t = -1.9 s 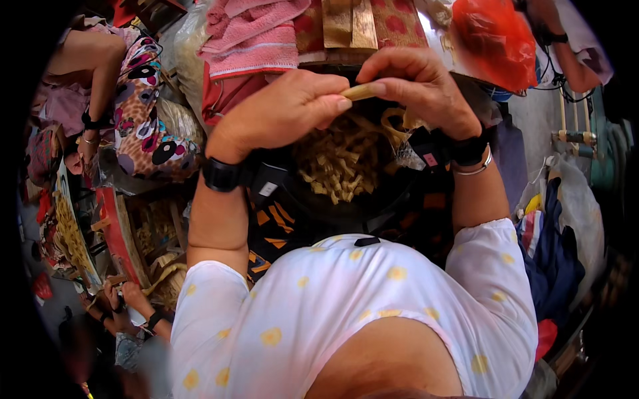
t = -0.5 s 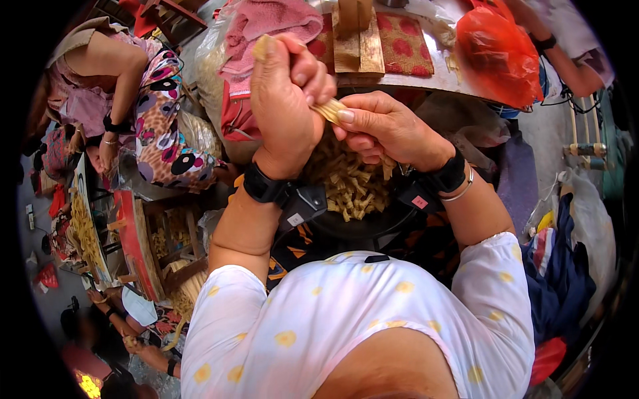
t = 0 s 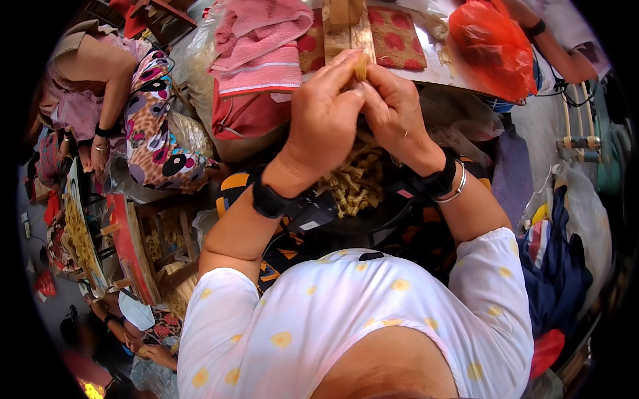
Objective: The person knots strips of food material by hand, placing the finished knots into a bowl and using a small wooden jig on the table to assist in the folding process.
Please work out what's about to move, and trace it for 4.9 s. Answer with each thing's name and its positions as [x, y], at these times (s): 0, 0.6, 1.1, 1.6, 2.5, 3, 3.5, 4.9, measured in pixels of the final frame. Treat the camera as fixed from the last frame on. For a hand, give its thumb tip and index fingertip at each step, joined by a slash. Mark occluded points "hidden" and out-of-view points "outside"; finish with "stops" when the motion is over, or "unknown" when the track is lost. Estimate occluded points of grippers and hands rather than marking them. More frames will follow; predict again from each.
long pale yellow tofu skin strip: [360, 70] [354, 91] [365, 82] [365, 90] [362, 68] [347, 33] [386, 37] [362, 44]
left hand: [352, 79]/[359, 58] [339, 86]/[343, 88] [343, 78]/[339, 73] [345, 84]/[329, 107] [349, 78]/[343, 75] [336, 37]/[331, 31] [369, 77]/[347, 39] [314, 37]/[315, 38]
right hand: [354, 87]/[351, 80] [358, 93]/[357, 97] [386, 81]/[370, 72] [384, 70]/[364, 80] [380, 67]/[380, 66] [363, 29]/[366, 29] [383, 18]/[376, 23] [375, 37]/[378, 39]

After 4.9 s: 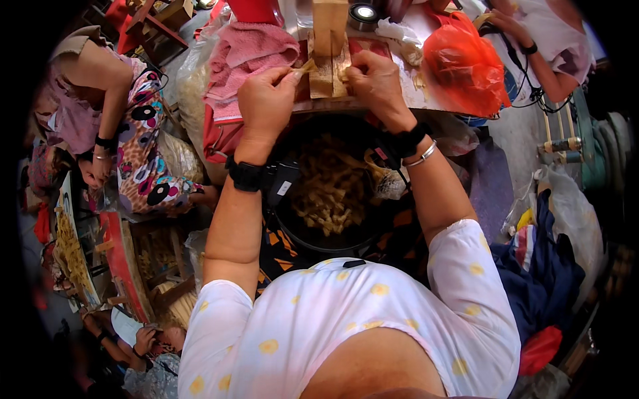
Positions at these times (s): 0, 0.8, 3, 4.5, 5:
long pale yellow tofu skin strip: [341, 74] [511, 193] [335, 271] [287, 103] [342, 125]
left hand: [296, 68]/[298, 68] [301, 116]/[322, 112] [418, 212]/[428, 187] [244, 82]/[286, 88] [250, 25]/[275, 59]
right hand: [354, 65]/[357, 67] [520, 179]/[518, 173] [403, 218]/[397, 161] [315, 108]/[314, 129] [359, 132]/[357, 155]

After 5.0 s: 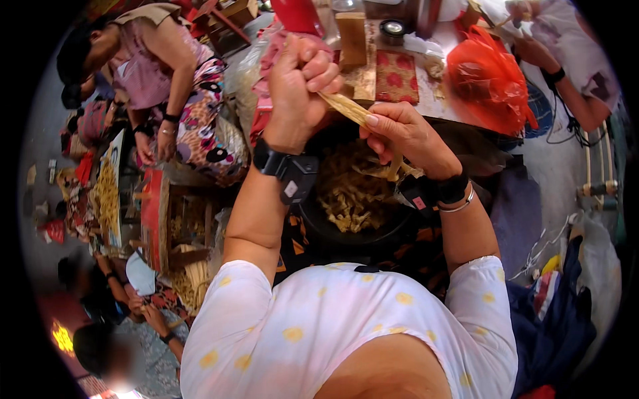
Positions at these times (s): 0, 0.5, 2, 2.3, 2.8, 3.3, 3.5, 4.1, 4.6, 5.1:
long pale yellow tofu skin strip: [351, 110] [382, 96] [362, 122] [363, 108] [353, 104] [358, 127] [362, 121] [361, 76] [328, 99] [344, 109]
left hand: [288, 32]/[303, 56] [389, 93]/[404, 92] [358, 113]/[359, 107] [354, 111]/[354, 101] [328, 94]/[318, 111] [353, 135]/[354, 126] [346, 135]/[345, 135] [345, 78]/[343, 74] [292, 62]/[317, 74] [348, 105]/[359, 85]
right hand: [367, 118]/[367, 139] [378, 110]/[368, 99] [370, 124]/[365, 124] [374, 112]/[361, 108] [368, 106]/[363, 110] [368, 119]/[369, 123] [373, 118]/[376, 119] [377, 77]/[379, 76] [337, 107]/[333, 117] [345, 118]/[347, 101]

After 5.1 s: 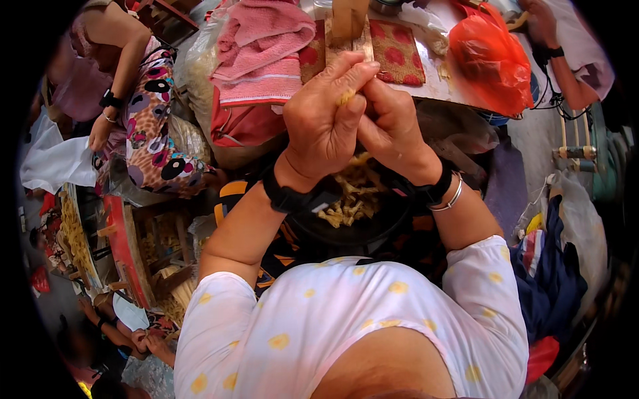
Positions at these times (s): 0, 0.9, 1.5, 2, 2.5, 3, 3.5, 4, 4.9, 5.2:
long pale yellow tofu skin strip: [346, 98] [366, 129] [358, 101] [361, 99] [359, 99] [349, 52] [336, 71] [343, 93] [339, 102] [341, 103]
left hand: [361, 95]/[369, 66] [341, 96]/[339, 98] [358, 111]/[347, 104] [322, 96]/[300, 130] [349, 116]/[340, 115] [338, 56]/[328, 51] [300, 47]/[327, 47] [341, 87]/[350, 78] [321, 97]/[325, 98] [325, 87]/[328, 87]
right hand: [345, 108]/[345, 84] [363, 114]/[362, 110] [365, 105]/[352, 105] [396, 100]/[391, 97] [374, 95]/[374, 93] [361, 51]/[370, 54] [354, 63]/[337, 97] [341, 96]/[323, 88] [342, 109]/[341, 104] [359, 107]/[342, 106]

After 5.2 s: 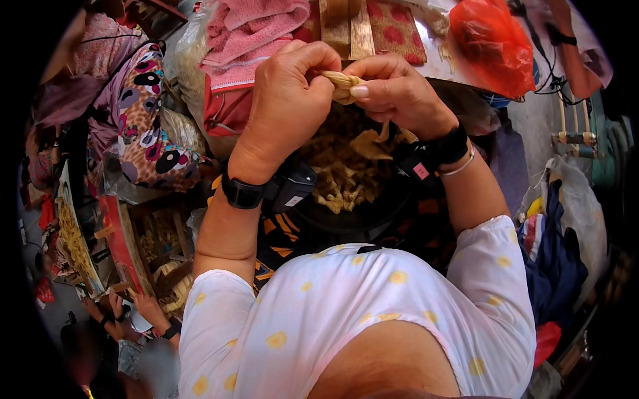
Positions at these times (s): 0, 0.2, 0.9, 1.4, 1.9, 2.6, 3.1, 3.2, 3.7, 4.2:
long pale yellow tofu skin strip: [342, 86] [342, 77] [347, 83] [355, 87] [358, 59] [390, 86] [354, 64] [356, 65] [386, 86] [361, 63]
left hand: [325, 69]/[328, 69] [324, 69]/[320, 67] [317, 83]/[303, 112] [316, 85]/[303, 92] [343, 69]/[334, 69] [326, 38]/[319, 45] [340, 54]/[350, 68] [347, 60]/[350, 63] [360, 116]/[348, 105] [371, 91]/[373, 78]
right hand: [362, 89]/[343, 89] [359, 76]/[340, 79] [377, 80]/[371, 88] [382, 78]/[380, 86] [378, 55]/[377, 59] [384, 13]/[389, 30] [364, 43]/[365, 77] [354, 51]/[360, 84] [373, 101]/[373, 115] [367, 57]/[348, 69]

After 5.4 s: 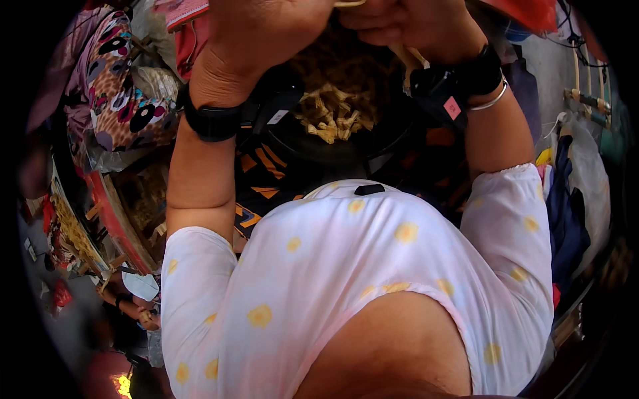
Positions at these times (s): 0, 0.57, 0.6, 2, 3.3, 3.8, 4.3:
long pale yellow tofu skin strip: [351, 4] outside outside outside [175, 28] outside [298, 7]
right hand: outside outside outside outside [252, 17]/[238, 42] outside [306, 10]/[312, 23]

